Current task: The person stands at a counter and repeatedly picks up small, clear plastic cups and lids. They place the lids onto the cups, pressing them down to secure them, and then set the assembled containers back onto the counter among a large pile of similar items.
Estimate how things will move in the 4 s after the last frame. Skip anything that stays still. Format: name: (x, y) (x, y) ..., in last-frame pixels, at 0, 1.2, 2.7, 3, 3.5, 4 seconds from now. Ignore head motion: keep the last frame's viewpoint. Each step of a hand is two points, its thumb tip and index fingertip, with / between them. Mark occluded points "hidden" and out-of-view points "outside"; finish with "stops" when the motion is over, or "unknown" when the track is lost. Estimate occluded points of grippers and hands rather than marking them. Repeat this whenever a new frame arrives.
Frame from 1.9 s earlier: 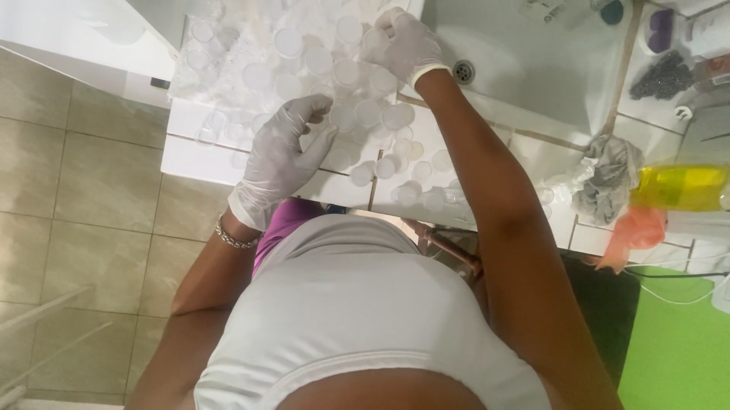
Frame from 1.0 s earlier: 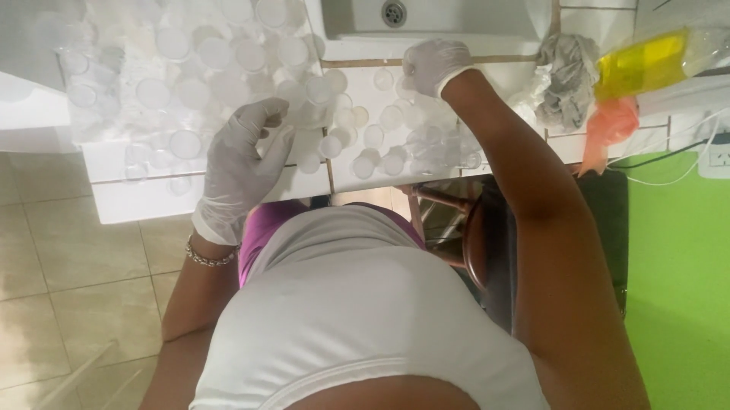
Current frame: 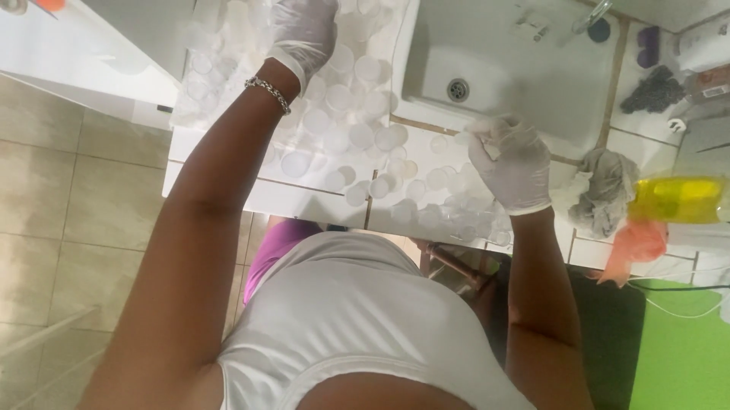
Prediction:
clear plastic cup: hidden (414, 142) (398, 177) (397, 174) (365, 165) (358, 149)
translucent plastic lid: (477, 132) (418, 114) (412, 167) (414, 173) (453, 129) hidden
left hand: (310, 22)/(321, 32) (410, 140)/(430, 116) (398, 169)/(404, 128) (400, 188)/(405, 138) (366, 177)/(371, 143) (356, 164)/(359, 134)
right hand: (475, 138)/(484, 132) (439, 141)/(433, 114) (371, 216)/(417, 159) (416, 181)/(424, 172) (450, 130)/(457, 127) (423, 145)/(427, 127)

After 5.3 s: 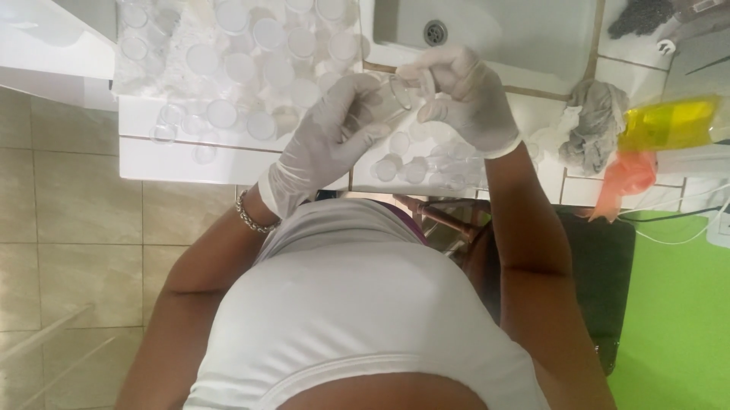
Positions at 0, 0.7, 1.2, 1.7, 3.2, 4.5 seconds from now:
clear plastic cup: (380, 100) (362, 95) (343, 85) (368, 96) (358, 114) hidden
translucent plastic lid: hidden hidden hidden (419, 90) (372, 106) hidden
left hand: (382, 129)/(380, 86) (358, 113)/(351, 71) (347, 108)/(331, 64) (369, 121)/(357, 79) (370, 137)/(359, 87) (264, 103)/(239, 65)
right hand: (412, 117)/(419, 68) (401, 98)/(403, 51) (407, 123)/(412, 91) (420, 95)/(428, 99) (355, 128)/(361, 81) outside

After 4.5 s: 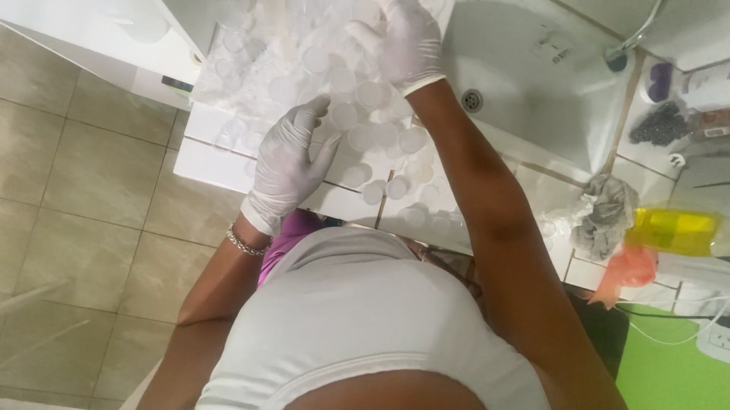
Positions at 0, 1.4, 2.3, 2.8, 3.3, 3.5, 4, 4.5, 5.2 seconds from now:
clear plastic cup: hidden hidden (454, 167) (456, 172) (436, 166) (431, 164) (434, 142) (436, 72) hidden
translucent plastic lid: hidden (501, 171) (478, 167) (472, 169) (469, 159) (468, 156) (465, 145) (442, 65) hidden
right hand: (351, 23)/(388, 32) (500, 174)/(496, 164) (485, 169)/(490, 161) (445, 186)/(478, 152) (438, 177)/(458, 148) (431, 176)/(448, 147) (454, 149)/(460, 121) (435, 66)/(439, 47) (488, 111)/(490, 110)

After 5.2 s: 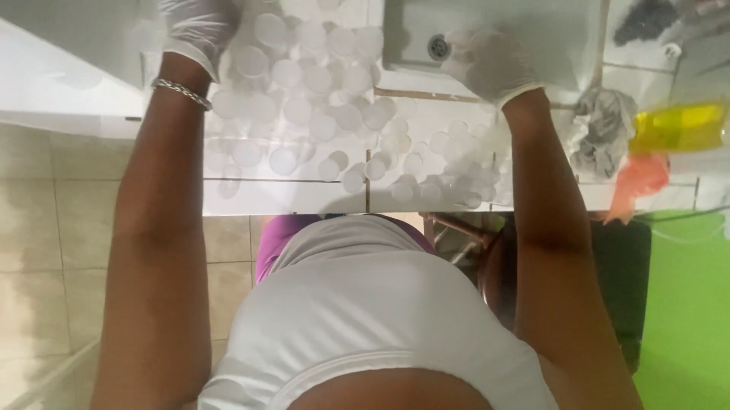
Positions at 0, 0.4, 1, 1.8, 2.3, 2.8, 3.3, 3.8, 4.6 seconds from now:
clear plastic cup: hidden hidden (395, 66) (422, 122) (414, 130) (407, 126) (372, 77) (244, 24) (248, 25)
translucent plastic lid: hidden hidden (511, 74) (439, 110) (429, 120) (419, 119) (402, 71) (239, 10) (245, 16)
right hand: (450, 63)/(453, 61) (499, 105)/(504, 88) (522, 73)/(509, 73) (450, 109)/(428, 96) (403, 147)/(416, 94) (407, 144)/(404, 94) (392, 88)/(395, 48) (231, 32)/outside outside

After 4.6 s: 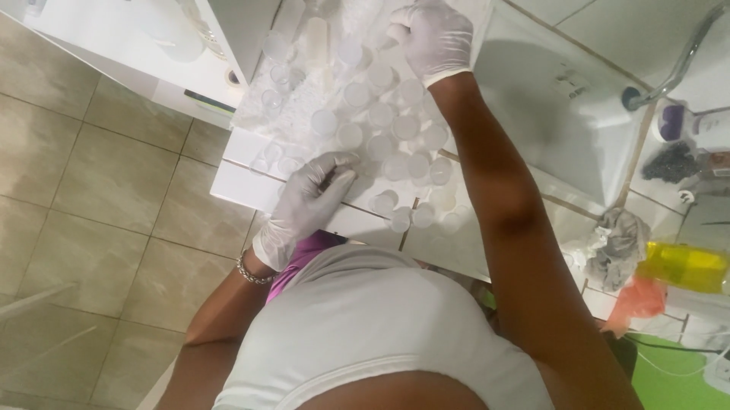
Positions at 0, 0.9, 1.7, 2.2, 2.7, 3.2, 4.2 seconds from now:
clear plastic cup: hidden (491, 208) (508, 218) (520, 236) (512, 233) (510, 237) (500, 236)
translucent plastic lid: hidden hidden hidden (539, 228) (530, 228) (525, 235) (518, 234)
left hand: (351, 177)/(355, 162) (484, 225)/(493, 196) (497, 235)/(511, 207) (508, 255)/(519, 225) (512, 248)/(517, 224) (507, 246)/(507, 232) (502, 243)/(514, 230)
right hand: (395, 30)/(395, 38) (542, 221)/(556, 205) (568, 238)/(551, 217) (549, 233)/(543, 218) (499, 247)/(530, 208) (493, 244)/(532, 219) (504, 249)/(530, 229)

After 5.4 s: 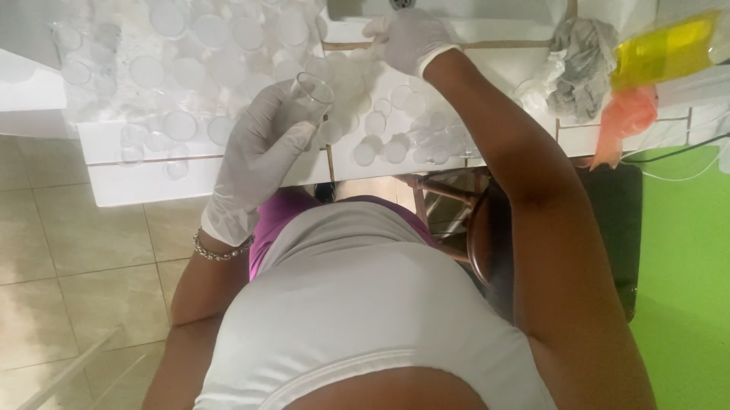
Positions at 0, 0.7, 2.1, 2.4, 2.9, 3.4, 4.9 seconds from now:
clear plastic cup: (303, 102) (342, 105) (371, 137) (366, 139) (358, 136) (363, 146) outside
translucent plastic lid: hidden hidden (392, 125) (386, 129) (375, 127) (378, 130) outside
left hand: (309, 127)/(313, 93) (343, 129)/(350, 89) (386, 164)/(376, 114) (377, 164)/(365, 113) (371, 156)/(358, 108) (351, 149)/(383, 139) (164, 140)/(169, 117)
right hand: (368, 50)/(369, 35) (469, 65)/(466, 83) (410, 123)/(402, 101) (393, 157)/(382, 127) (373, 145)/(372, 120) (380, 167)/(403, 102) outside

